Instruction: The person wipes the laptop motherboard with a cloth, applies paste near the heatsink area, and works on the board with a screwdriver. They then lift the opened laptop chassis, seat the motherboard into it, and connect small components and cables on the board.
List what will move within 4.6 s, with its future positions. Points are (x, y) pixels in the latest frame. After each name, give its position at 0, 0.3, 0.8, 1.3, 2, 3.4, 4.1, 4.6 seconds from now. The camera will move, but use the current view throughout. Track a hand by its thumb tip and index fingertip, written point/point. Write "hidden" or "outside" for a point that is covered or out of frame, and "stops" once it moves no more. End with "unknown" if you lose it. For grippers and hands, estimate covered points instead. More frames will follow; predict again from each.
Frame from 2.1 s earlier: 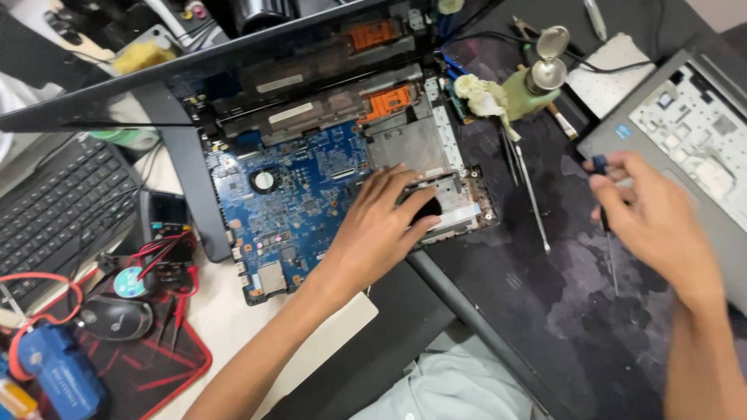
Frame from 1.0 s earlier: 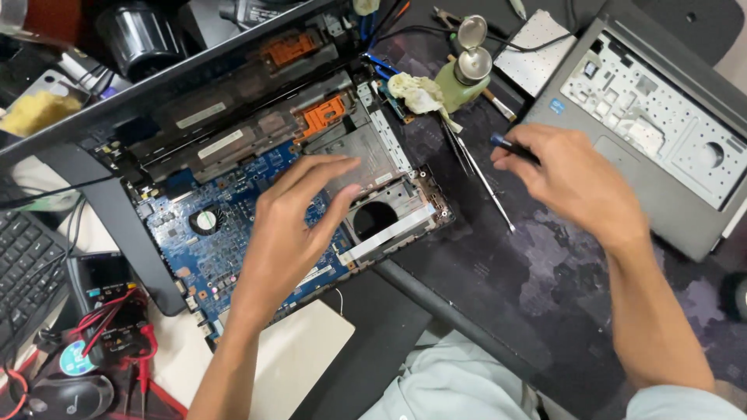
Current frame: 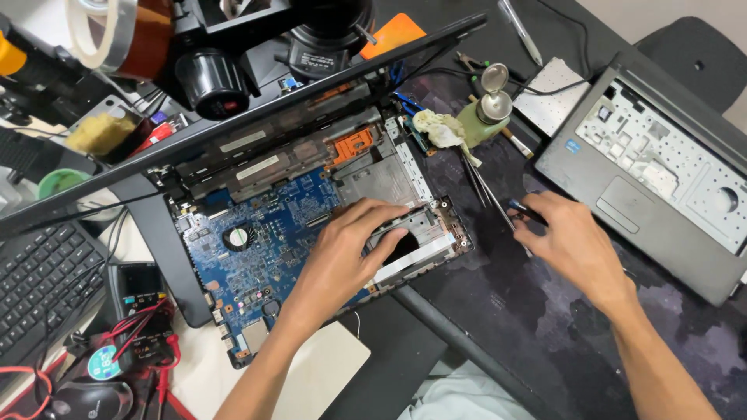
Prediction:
blue-capped screwdriver: (526, 212) (471, 208) (415, 209) (451, 226) (454, 244) (449, 254) (413, 220) (403, 179)
small black plastic piece: (418, 208) (408, 215) (356, 224) (367, 251) (367, 256) (363, 248) (358, 218) (367, 204)
left hand: (402, 233)/(404, 212) (392, 233)/(398, 211) (344, 232)/(351, 221) (355, 265)/(355, 246) (361, 265)/(345, 252) (361, 266)/(355, 256) (356, 248)/(353, 229) (363, 220)/(357, 219)
right hand: (519, 227)/(520, 209) (432, 235)/(428, 210) (373, 234)/(368, 206) (389, 253)/(384, 231) (389, 255)/(384, 236) (388, 251)/(381, 236) (378, 227)/(372, 209) (386, 207)/(388, 201)

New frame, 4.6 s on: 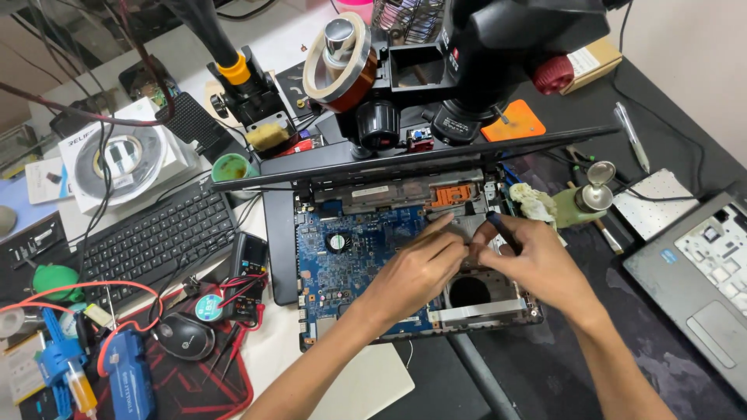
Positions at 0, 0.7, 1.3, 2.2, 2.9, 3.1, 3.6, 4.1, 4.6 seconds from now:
blue-capped screwdriver: (505, 233) (512, 221) (504, 225) (519, 223) (519, 220) (513, 215) (528, 238) (506, 232) (410, 222)
small black plastic piece: (468, 246) (483, 234) hidden hidden hidden (462, 237) stops
tiny screw: hidden hidden hidden hidden hidden hidden (442, 261) (412, 259) (359, 257)
left hand: (462, 260)/(458, 257) (488, 254)/(487, 232) (478, 249)/(482, 234) (448, 239)/(465, 229) (470, 245)/(466, 241) (450, 249)/(451, 239) (439, 267)/(436, 259) (404, 266)/(400, 258) (356, 264)/(349, 255)
right hand: (482, 254)/(484, 249) (493, 240)/(491, 238) (488, 241)/(488, 235) (501, 240)/(506, 233) (494, 234)/(486, 233) (505, 235)/(491, 209) (540, 238)/(553, 214) (517, 233)/(531, 213) (419, 223)/(457, 177)

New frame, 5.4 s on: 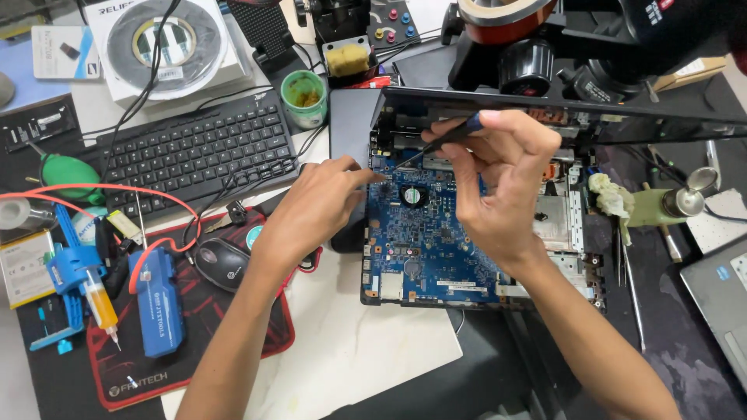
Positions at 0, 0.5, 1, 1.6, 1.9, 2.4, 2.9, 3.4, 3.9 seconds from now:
blue-capped screwdriver: (434, 145) (401, 140) (394, 133) (409, 138) (409, 140) (403, 147) hidden hidden hidden
left hand: (359, 197)/(379, 178) (357, 215)/(382, 187) (351, 214)/(380, 185) (350, 210)/(382, 186) (349, 213)/(382, 189) stops
right hand: (449, 148)/(488, 123) (420, 147)/(441, 117) (397, 153)/(428, 124) (397, 158)/(426, 139) (398, 163)/(424, 143) (394, 162)/(410, 146) (397, 163)/(414, 143) (402, 169)/(424, 151) (406, 158)/(426, 146)

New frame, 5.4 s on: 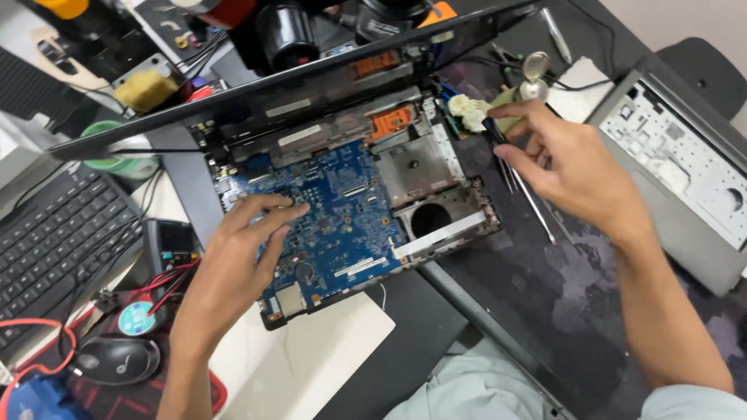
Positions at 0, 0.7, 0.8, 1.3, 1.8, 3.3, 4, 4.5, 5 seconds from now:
blue-capped screwdriver: (529, 183) (605, 203) stops
small blue circuit board: (454, 123) (454, 123) (454, 123) (479, 137) (496, 177) (492, 202) stops
crumpled yellowish cloth: (470, 112) (470, 112) (470, 112) (484, 119) (508, 140) stops
white ribbon cable: (440, 234) (440, 234) (440, 234) (440, 234) hidden (482, 222) stops
left hand: (282, 231)/(306, 204) (407, 225)/(414, 217) (419, 228)/(422, 219) (453, 225)/(451, 216) (503, 179)/(499, 182) (490, 230)/(485, 215) stops
right hand: (500, 153)/(501, 112) (489, 153)/(481, 142) (470, 149)/(469, 139) (491, 146)/(498, 137) (526, 210)/(534, 190) (514, 216)/(506, 197) stops

